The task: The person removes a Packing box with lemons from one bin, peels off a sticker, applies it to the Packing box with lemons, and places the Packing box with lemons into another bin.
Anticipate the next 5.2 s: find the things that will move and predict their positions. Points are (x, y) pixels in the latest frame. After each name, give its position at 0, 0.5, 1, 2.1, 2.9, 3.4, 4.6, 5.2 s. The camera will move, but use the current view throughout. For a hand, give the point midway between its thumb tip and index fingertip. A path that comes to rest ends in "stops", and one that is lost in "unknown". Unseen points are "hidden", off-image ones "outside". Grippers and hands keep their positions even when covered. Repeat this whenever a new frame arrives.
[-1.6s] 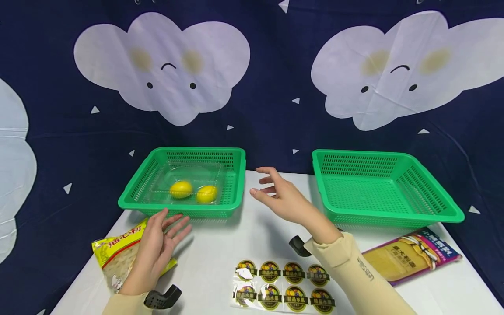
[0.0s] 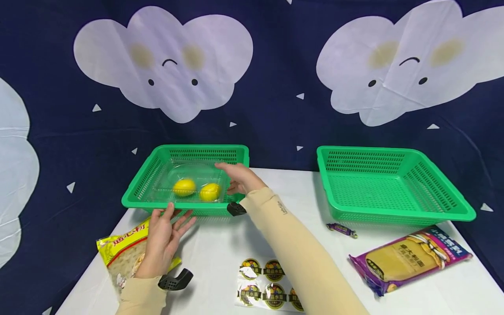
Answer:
clear plastic box with two lemons: (192, 181) (187, 181) (184, 180) (180, 181) (191, 158) (226, 157) (281, 202) (287, 217)
right hand: (226, 166) (218, 169) (211, 172) (209, 170) (223, 144) (265, 143) (315, 188) (322, 205)

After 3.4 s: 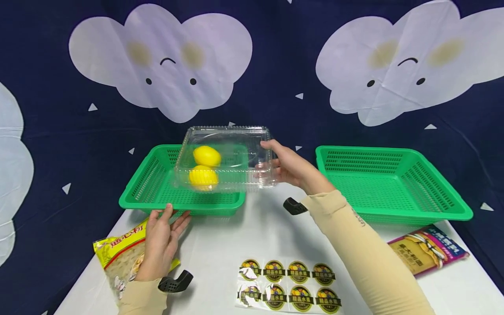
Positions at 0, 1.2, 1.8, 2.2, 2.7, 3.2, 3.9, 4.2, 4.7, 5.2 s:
clear plastic box with two lemons: (225, 157) (281, 203) (287, 218) stops
right hand: (264, 143) (314, 188) (321, 205) (323, 207) (323, 209) (318, 210) (319, 209) (321, 212) (322, 211) (331, 216)

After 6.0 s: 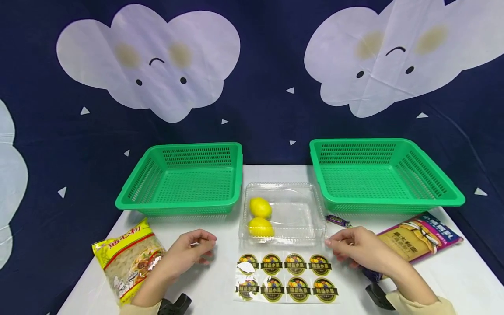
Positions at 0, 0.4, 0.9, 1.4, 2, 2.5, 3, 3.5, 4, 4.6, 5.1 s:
sheet of round black-and-gold stickers: (285, 277) (285, 277) (285, 277) (285, 277) (285, 277) (285, 277) (285, 277) (276, 285) (277, 285) (279, 284) (283, 282)
left hand: (216, 244) (228, 254) (229, 254) (229, 253) (232, 256) (236, 259) stops
right hand: (327, 246) (315, 265) (320, 240) (326, 236) (325, 254) (273, 273) (259, 271) (258, 272) (259, 271) stops

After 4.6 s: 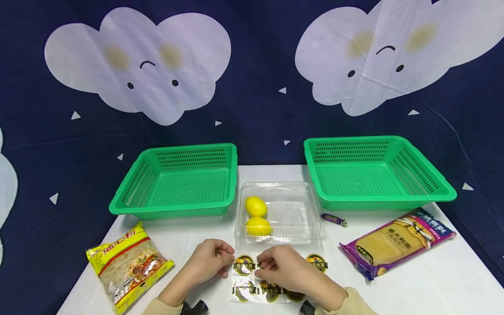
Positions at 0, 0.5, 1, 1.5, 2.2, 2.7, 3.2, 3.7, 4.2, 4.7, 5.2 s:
sheet of round black-and-gold stickers: (272, 285) (274, 283) (275, 283) (276, 283) (281, 283) (281, 283) (286, 276) (285, 276) (284, 281) (282, 276) (281, 276)
round black-and-gold sticker: (244, 265) (244, 265) (245, 264) (246, 264) (250, 262) (250, 263) (251, 261) (251, 261) (253, 257) (257, 257) (262, 251)
left hand: (235, 259) (234, 260) (240, 263) (241, 266) (246, 269) (249, 271) (248, 270) (247, 271) (244, 272) (241, 271) (240, 271)
right hand: (256, 271) (258, 270) (258, 269) (257, 271) (248, 272) (247, 272) (249, 271) (250, 274) (255, 269) (263, 263) (271, 259)

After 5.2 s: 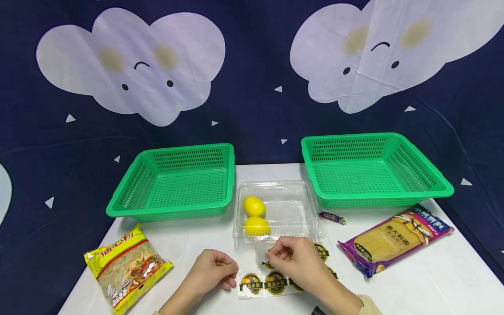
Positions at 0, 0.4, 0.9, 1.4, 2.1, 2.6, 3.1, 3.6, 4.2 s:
round black-and-gold sticker: (261, 251) (267, 232) (266, 227) (266, 229) (266, 224) (269, 216) (271, 213) (274, 206) (276, 198)
left hand: (239, 271) (240, 264) (263, 231) (264, 230) (259, 229) (260, 223) (261, 219) (264, 211) (267, 202)
right hand: (269, 259) (277, 245) (277, 238) (276, 240) (274, 238) (282, 215) (284, 214) (286, 207) (287, 199)

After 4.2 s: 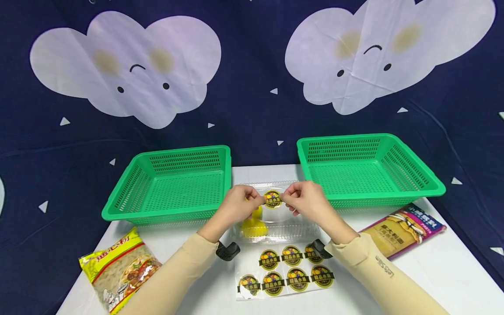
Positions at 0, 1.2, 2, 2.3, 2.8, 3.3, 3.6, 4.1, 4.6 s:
left hand: (264, 203) (264, 206) (263, 207) (265, 204) (263, 204) (244, 207) (237, 215) (237, 217) (240, 222)
right hand: (284, 200) (284, 204) (285, 203) (277, 205) (283, 210) (303, 210) (334, 208) (377, 207) (388, 206)

